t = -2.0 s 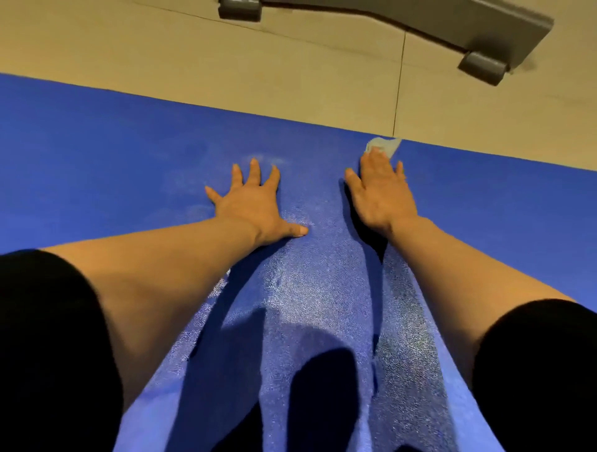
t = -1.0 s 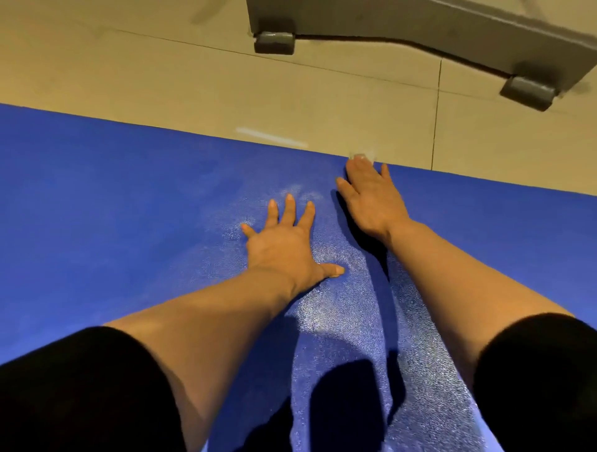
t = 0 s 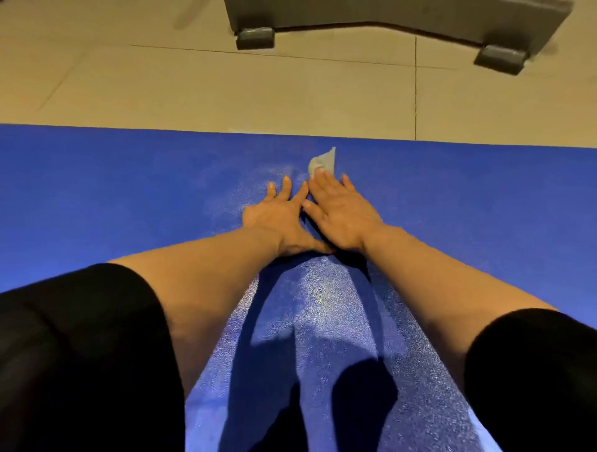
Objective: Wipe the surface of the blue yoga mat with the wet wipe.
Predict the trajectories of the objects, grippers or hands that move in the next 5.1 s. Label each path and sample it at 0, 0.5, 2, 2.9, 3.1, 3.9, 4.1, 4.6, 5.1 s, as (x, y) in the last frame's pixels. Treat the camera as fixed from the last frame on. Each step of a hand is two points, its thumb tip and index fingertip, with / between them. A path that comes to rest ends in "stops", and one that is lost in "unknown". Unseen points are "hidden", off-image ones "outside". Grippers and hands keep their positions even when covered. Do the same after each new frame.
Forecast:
white wet wipe: (322, 165) (325, 189) (366, 273) (366, 343) (354, 371) outside outside outside outside
left hand: (334, 251)/(309, 178) (303, 269)/(290, 197) (274, 333)/(272, 281) (271, 397)/(266, 335) (268, 425)/(265, 359) outside outside outside outside
right hand: (307, 200)/(316, 171) (306, 229)/(317, 196) (339, 321)/(354, 278) (344, 404)/(354, 348) (313, 426)/(336, 371) outside outside outside outside

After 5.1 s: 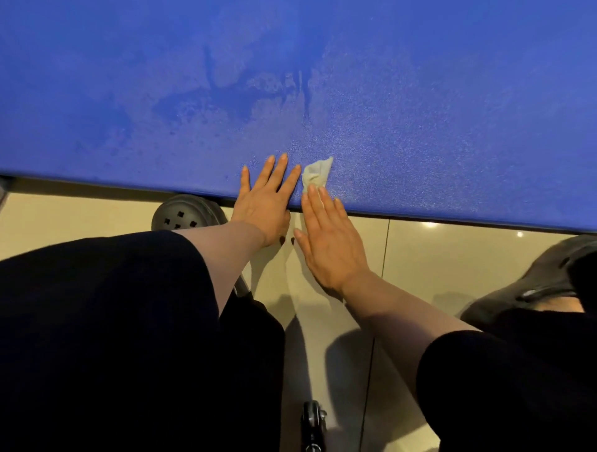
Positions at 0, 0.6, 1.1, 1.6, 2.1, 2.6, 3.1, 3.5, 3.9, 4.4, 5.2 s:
white wet wipe: (317, 173) (372, 121) outside outside outside (531, 221) (529, 228) (521, 232) (502, 218) (520, 185) (516, 145)
blue yoga mat: (331, 84) (330, 53) outside (543, 47) (481, 90) (490, 97) (483, 106) (475, 101) stops
left hand: (286, 204)/(295, 160) (274, 164)/(293, 120) (345, 32)/outside (542, 185)/outside (439, 234)/(497, 186) (471, 234)/(466, 195) (456, 239)/(458, 201) (453, 238)/(458, 196) (450, 237)/(457, 197) (448, 239)/(457, 197) (461, 212)/(463, 139)
right hand: (299, 227)/(308, 195) (365, 176)/(355, 136) outside outside (557, 254)/(596, 187) (510, 301)/(522, 238) (501, 279)/(517, 230) (510, 311)/(511, 259) (486, 265)/(484, 243) (482, 219)/(496, 196) (483, 180)/(486, 164)

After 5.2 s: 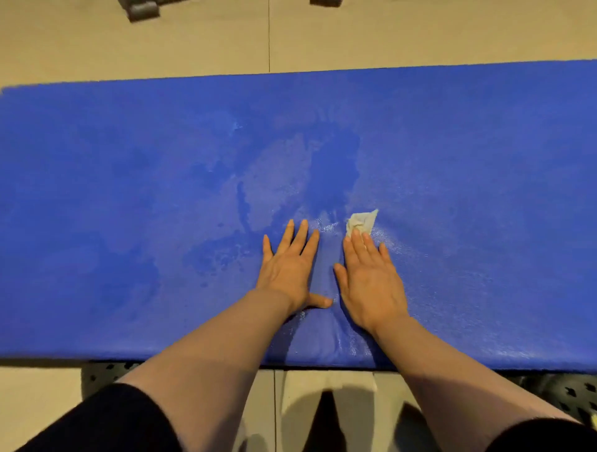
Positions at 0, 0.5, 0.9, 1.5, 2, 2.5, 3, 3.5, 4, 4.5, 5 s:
white wet wipe: (361, 224) (353, 201) (360, 194) (349, 220) (348, 218) (348, 209) (348, 177) (350, 143) (357, 121) (346, 104) (340, 97)
left hand: (331, 298)/(315, 225) (317, 285)/(314, 214) (317, 287)/(314, 215) (317, 285)/(317, 213) (318, 284)/(317, 213) (320, 281)/(318, 211) (308, 198)/(306, 171) (306, 151)/(300, 129) (306, 152)/(298, 128) (307, 152)/(299, 131) (307, 155)/(299, 134)
right hand: (336, 264)/(349, 241) (330, 235)/(342, 228) (336, 221)/(349, 201) (326, 257)/(336, 248) (328, 259)/(340, 249) (326, 244)/(335, 227) (324, 204)/(336, 189) (324, 171)/(341, 154) (339, 156)/(349, 134) (332, 137)/(340, 119) (324, 127)/(332, 110)

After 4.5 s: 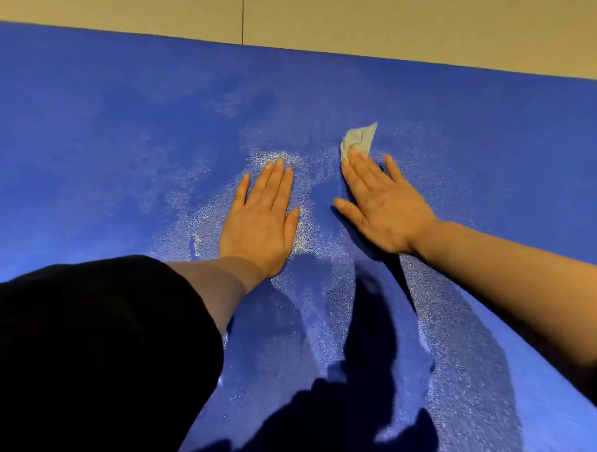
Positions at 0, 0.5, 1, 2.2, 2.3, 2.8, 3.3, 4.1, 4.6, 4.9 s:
white wet wipe: (357, 142) (349, 124) (359, 93) (375, 71) (366, 65) (315, 48) (297, 44) (322, 72) (297, 98) (344, 112)
left hand: (295, 207)/(286, 167) (295, 210)/(285, 170) (295, 206)/(286, 167) (286, 141)/(254, 90) (283, 140)/(252, 90) (285, 140)/(254, 90) (283, 139)/(252, 86) (281, 140)/(252, 88) (274, 154)/(276, 112) (274, 164)/(271, 123)
right hand: (334, 198)/(345, 154) (322, 171)/(335, 135) (330, 136)/(346, 105) (354, 101)/(367, 75) (330, 92)/(349, 69) (293, 74)/(311, 49) (268, 81)/(291, 51) (290, 108)/(308, 83) (279, 136)/(285, 112) (304, 151)/(327, 125)

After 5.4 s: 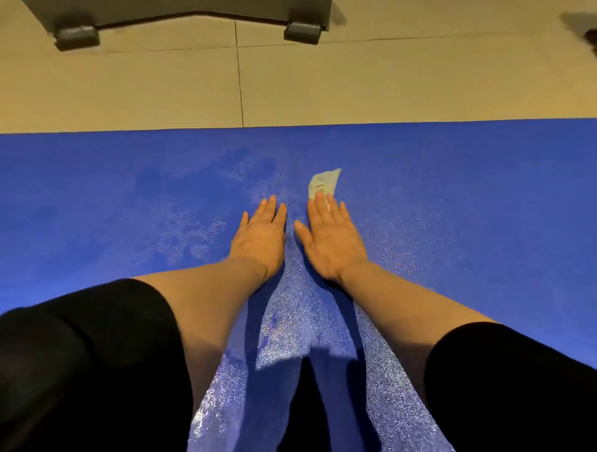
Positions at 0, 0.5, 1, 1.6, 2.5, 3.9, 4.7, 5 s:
white wet wipe: (324, 184) (326, 201) (324, 209) (351, 218) (371, 247) (359, 277) (351, 334) (345, 373)
left hand: (277, 230)/(279, 196) (277, 241)/(279, 203) (280, 249)/(282, 211) (283, 274)/(282, 235) (284, 311)/(280, 271) (288, 343)/(286, 302) (309, 401)/(309, 351) outside/(308, 404)
right hand: (299, 222)/(314, 196) (297, 240)/(312, 213) (310, 242)/(319, 211) (325, 253)/(347, 222) (348, 289)/(367, 251) (345, 323)/(356, 280) (347, 390)/(351, 336) (327, 438)/(337, 375)

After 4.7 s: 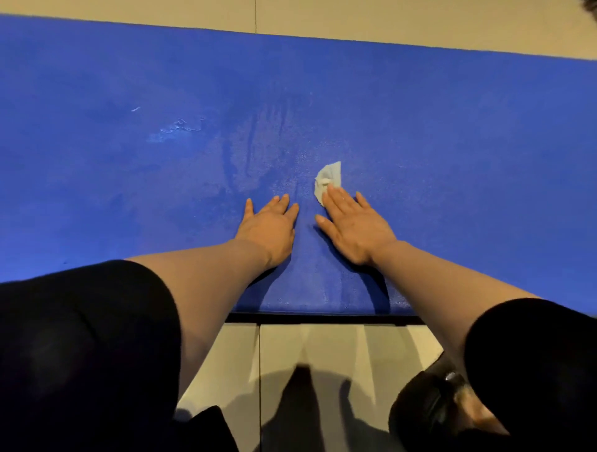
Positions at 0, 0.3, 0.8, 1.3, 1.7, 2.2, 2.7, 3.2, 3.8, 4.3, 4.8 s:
white wet wipe: (327, 181) (319, 203) (324, 232) (351, 257) (342, 277) (335, 283) (300, 289) (288, 282) (300, 241) (302, 212) (294, 223)
left hand: (290, 225)/(294, 196) (285, 257)/(290, 226) (286, 302)/(287, 262) (270, 310)/(287, 266) (272, 316)/(289, 268) (272, 303)/(284, 271) (257, 303)/(263, 266) (256, 300)/(258, 265) (253, 303)/(272, 249) (254, 284)/(268, 223) (253, 263)/(267, 215)
right hand: (320, 218)/(328, 190) (301, 242)/(314, 213) (312, 272)/(323, 239) (334, 298)/(348, 262) (319, 329)/(342, 285) (308, 333)/(332, 302) (260, 324)/(291, 300) (248, 330)/(278, 301) (264, 273)/(294, 246) (268, 242)/(295, 217) (254, 249)/(283, 217)

